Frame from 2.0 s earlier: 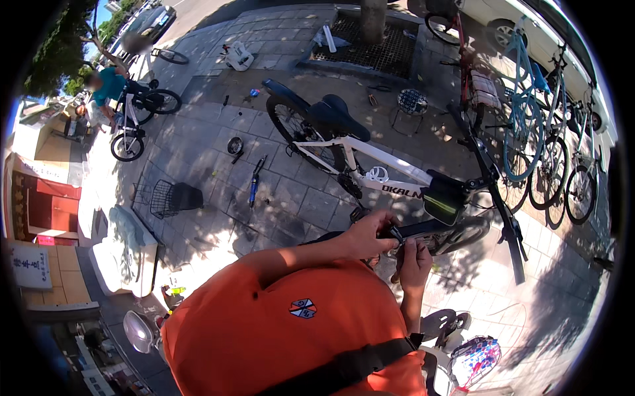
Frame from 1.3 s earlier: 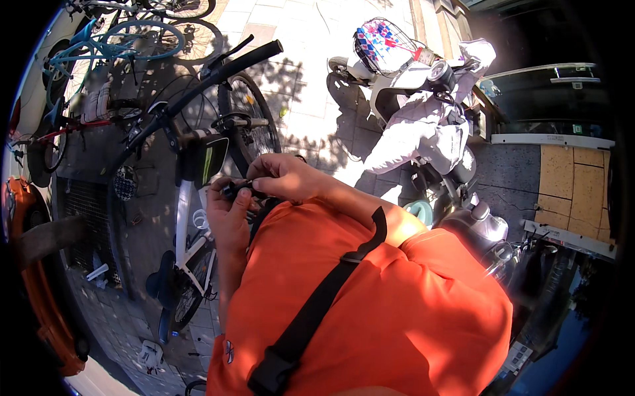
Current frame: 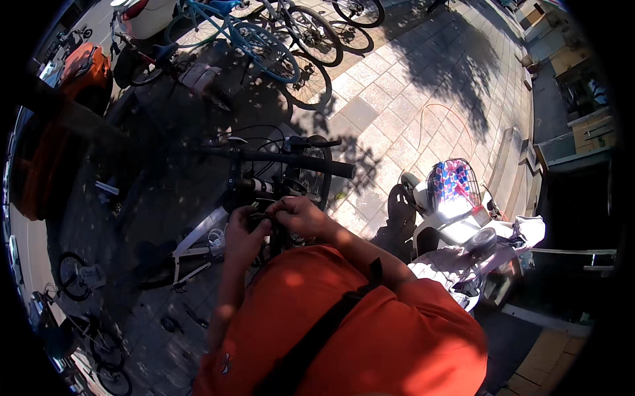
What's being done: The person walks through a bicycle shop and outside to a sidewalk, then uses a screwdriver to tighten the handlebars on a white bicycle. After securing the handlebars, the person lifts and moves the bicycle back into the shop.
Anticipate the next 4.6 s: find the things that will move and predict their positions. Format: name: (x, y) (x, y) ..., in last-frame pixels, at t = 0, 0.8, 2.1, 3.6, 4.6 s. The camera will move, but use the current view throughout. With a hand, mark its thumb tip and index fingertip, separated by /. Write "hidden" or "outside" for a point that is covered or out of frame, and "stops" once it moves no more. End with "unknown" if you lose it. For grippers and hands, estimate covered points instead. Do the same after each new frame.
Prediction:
yellow-handled screwdriver: hidden (280, 210) (258, 197) (283, 211) (279, 205)
small black handlebar accessory: (257, 217) (258, 172) (260, 148) (271, 154) (271, 146)
left hand: (267, 222)/(257, 209) (267, 178)/(259, 165) (251, 152)/(271, 141) (275, 165)/(266, 163) (275, 156)/(274, 136)
right hand: (278, 215)/(271, 215) (272, 184)/(269, 179) (271, 149)/(265, 158) (282, 171)/(276, 173) (284, 169)/(282, 166)

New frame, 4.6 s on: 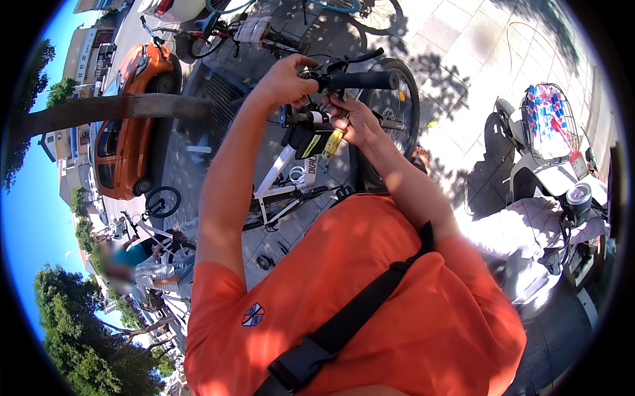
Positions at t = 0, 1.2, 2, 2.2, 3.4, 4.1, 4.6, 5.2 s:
yellow-handled screwdriver: (335, 137) (325, 142) (327, 139) (329, 139) (385, 173) (369, 145) (359, 124) (357, 121)
right hand: (333, 97)/(331, 95) (327, 94)/(321, 98) (326, 94)/(322, 98) (326, 94)/(325, 99) (373, 177)/(374, 172) (389, 159)/(388, 153) (379, 139)/(371, 138) (376, 134)/(369, 133)

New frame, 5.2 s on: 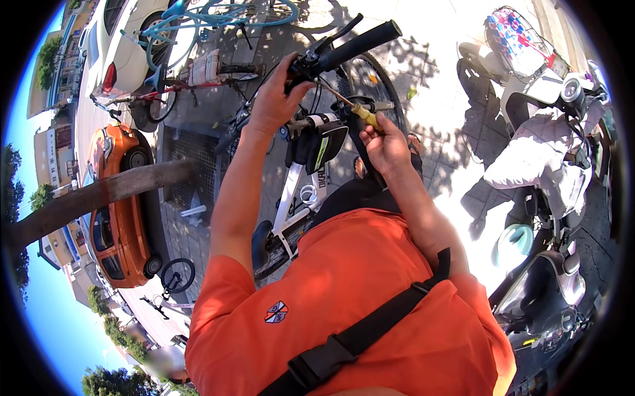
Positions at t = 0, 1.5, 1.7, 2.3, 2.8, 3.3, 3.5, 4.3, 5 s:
white mountain bicycle: (298, 173) (297, 172) (298, 171) (295, 172) (292, 172) (289, 171) stops
left hand: (309, 84)/(294, 54) (309, 89)/(293, 59) (309, 88)/(294, 59) (312, 89)/(295, 61) (315, 88)/(298, 61) (316, 89)/(302, 64) stops
right hand: (381, 113)/(374, 116) (373, 118)/(362, 117) (378, 113)/(364, 109) (374, 111)/(360, 110) (375, 110)/(361, 111) (370, 107)/(357, 105) (373, 102)/(361, 101) (376, 103)/(362, 99) (376, 96)/(362, 96)

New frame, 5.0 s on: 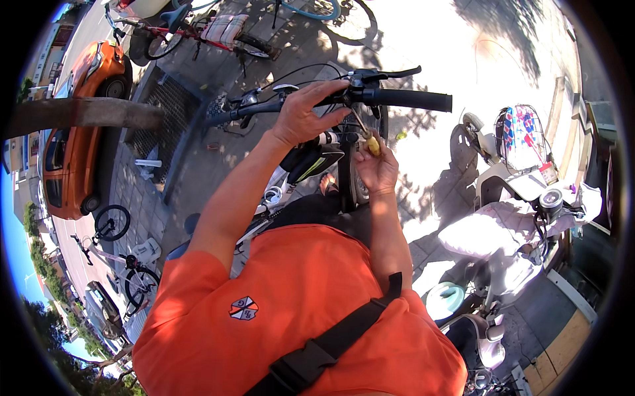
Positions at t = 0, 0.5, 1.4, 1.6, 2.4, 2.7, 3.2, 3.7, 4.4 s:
white mountain bicycle: (278, 178) (277, 181) (276, 182) (276, 183) (274, 185) (275, 193) (257, 216) stops
yellow-handled screwdriver: (368, 137) (368, 139) (371, 138) (371, 139) (373, 139) (371, 136) (372, 130) (364, 116) (366, 125)
small black handlebar accessory: (334, 98) (337, 98) (338, 100) (337, 100) (341, 99) (338, 97) (336, 88) stops
left hand: (345, 112)/(346, 83) (346, 113)/(347, 83) (346, 114)/(347, 84) (347, 115)/(347, 85) (348, 114)/(349, 85) (350, 112)/(347, 82) (359, 101)/(349, 78) (355, 94)/(345, 73) (358, 95)/(349, 73)
right hand: (383, 136)/(371, 131) (381, 144)/(372, 140) (384, 142)/(375, 144) (388, 137)/(376, 144) (385, 135)/(375, 141) (385, 134)/(372, 133) (378, 127)/(365, 126) (370, 119)/(355, 122) (373, 127)/(362, 133)

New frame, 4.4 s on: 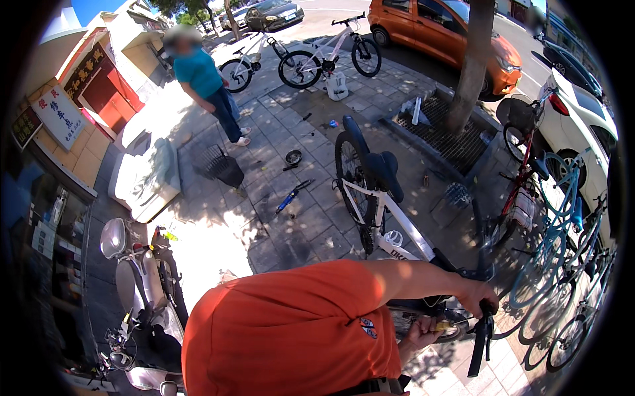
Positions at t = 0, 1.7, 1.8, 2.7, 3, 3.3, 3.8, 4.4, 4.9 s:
white mountain bicycle: (402, 228) (403, 227) (402, 227) (405, 228) (417, 236) (432, 252) (430, 262) (428, 238) (424, 238)
yellow-handled screwdriver: (446, 324) (444, 325) (444, 325) (442, 329) (443, 339) (427, 348) (411, 388) hidden hidden
small black handlebar accessory: (487, 306) (486, 306) (486, 306) (485, 306) (484, 314) (483, 301) (482, 305) (470, 272) (402, 262)
left hand: (478, 319)/(492, 313) (477, 319)/(491, 312) (477, 318)/(491, 312) (475, 319)/(488, 313) (477, 325)/(489, 312) (476, 315)/(485, 305) (471, 311)/(481, 316) (468, 281)/(487, 279) (398, 259)/(405, 259)
right hand: (443, 329)/(442, 320) (444, 329)/(444, 322) (444, 329)/(443, 322) (445, 334)/(438, 326) (443, 344)/(443, 337) (426, 359)/(422, 353) outside/(423, 394) (489, 327)/(474, 353) (470, 335)/(470, 356)

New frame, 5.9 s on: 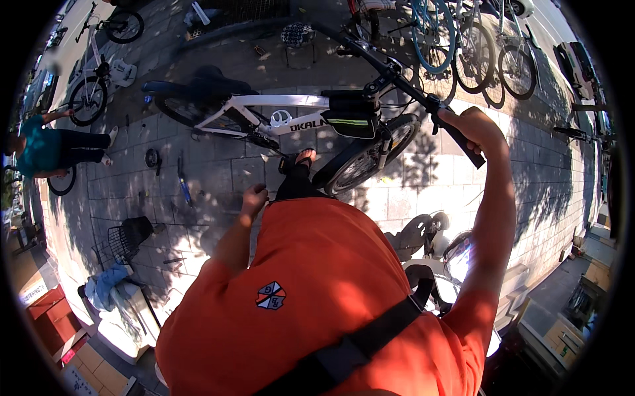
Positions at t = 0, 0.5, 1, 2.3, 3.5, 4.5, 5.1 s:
white mountain bicycle: (296, 109) (283, 119) (283, 110) (278, 111) (281, 107) (284, 117) (289, 126)
left hand: (265, 191)/(266, 186) (262, 234)/(260, 232) (249, 238)/(249, 232) (249, 244)/(246, 240) (255, 244)/(255, 243) (244, 247)/(242, 237) (208, 155)/(201, 154)
right hand: (442, 113)/(466, 137) (441, 115)/(465, 132) (455, 126)/(472, 138) (449, 111)/(463, 128) (464, 109)/(477, 129) (438, 159)/(454, 154) (442, 192)/(456, 186)

